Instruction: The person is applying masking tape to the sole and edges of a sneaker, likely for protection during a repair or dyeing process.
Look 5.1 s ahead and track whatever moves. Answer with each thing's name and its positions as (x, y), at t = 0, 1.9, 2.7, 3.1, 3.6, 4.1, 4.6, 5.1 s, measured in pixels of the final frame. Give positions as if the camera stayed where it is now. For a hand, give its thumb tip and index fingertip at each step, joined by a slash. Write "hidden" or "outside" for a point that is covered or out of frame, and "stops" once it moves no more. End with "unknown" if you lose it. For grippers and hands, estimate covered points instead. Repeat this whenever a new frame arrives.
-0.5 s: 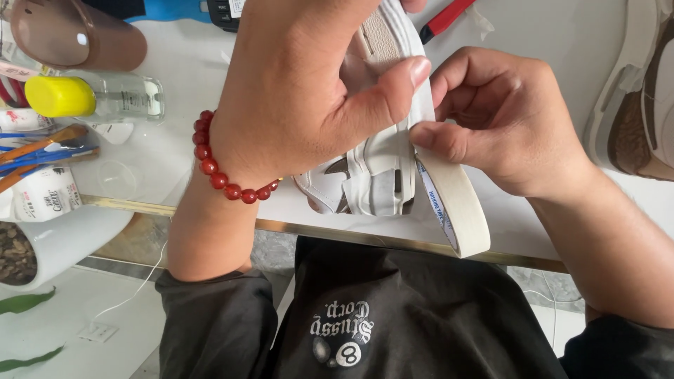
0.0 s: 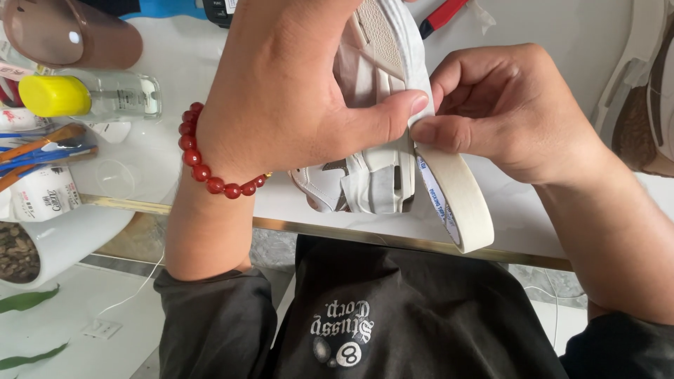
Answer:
white sneaker: (371, 100) (386, 116) (406, 174) (407, 169) (409, 167) (412, 166) (409, 168) (406, 166)
roll of masking tape: (455, 198) (474, 201) (492, 264) (476, 276) (482, 278) (480, 278) (507, 258) (506, 273)
left hand: (384, 102)/(385, 10) (426, 111)/(406, 25) (455, 147)/(447, 133) (430, 163)/(436, 156) (428, 168)/(434, 173) (423, 172)/(428, 171) stops
right hand: (427, 129)/(427, 113) (443, 141)/(426, 141) (461, 203)/(457, 200) (455, 210)/(440, 200) (453, 213)/(438, 211) (448, 216)/(461, 228) (457, 225)/(444, 217) (448, 218)/(444, 230)

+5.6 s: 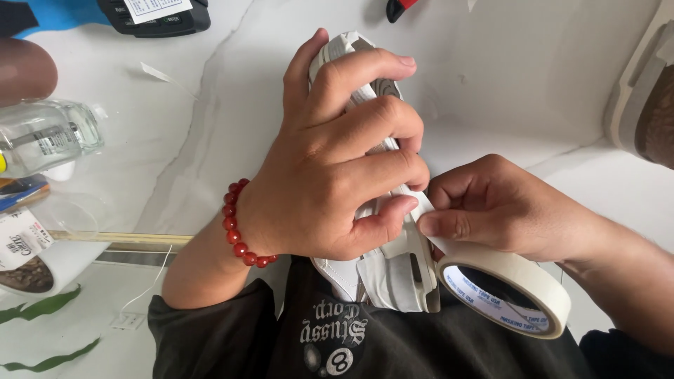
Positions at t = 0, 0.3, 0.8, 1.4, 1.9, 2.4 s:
roll of masking tape: (503, 292) (505, 285) (496, 285) (497, 282) (488, 284) (489, 278)
left hand: (406, 196)/(398, 194) (409, 205)/(395, 194) (410, 194)/(392, 187) (428, 209)/(384, 181) (410, 194)/(385, 159) (397, 135)/(390, 111)
right hand: (431, 226)/(439, 243) (429, 226)/(442, 242) (425, 221)/(433, 234) (425, 222)/(429, 232) (422, 222)/(423, 231) (418, 217)/(419, 227)

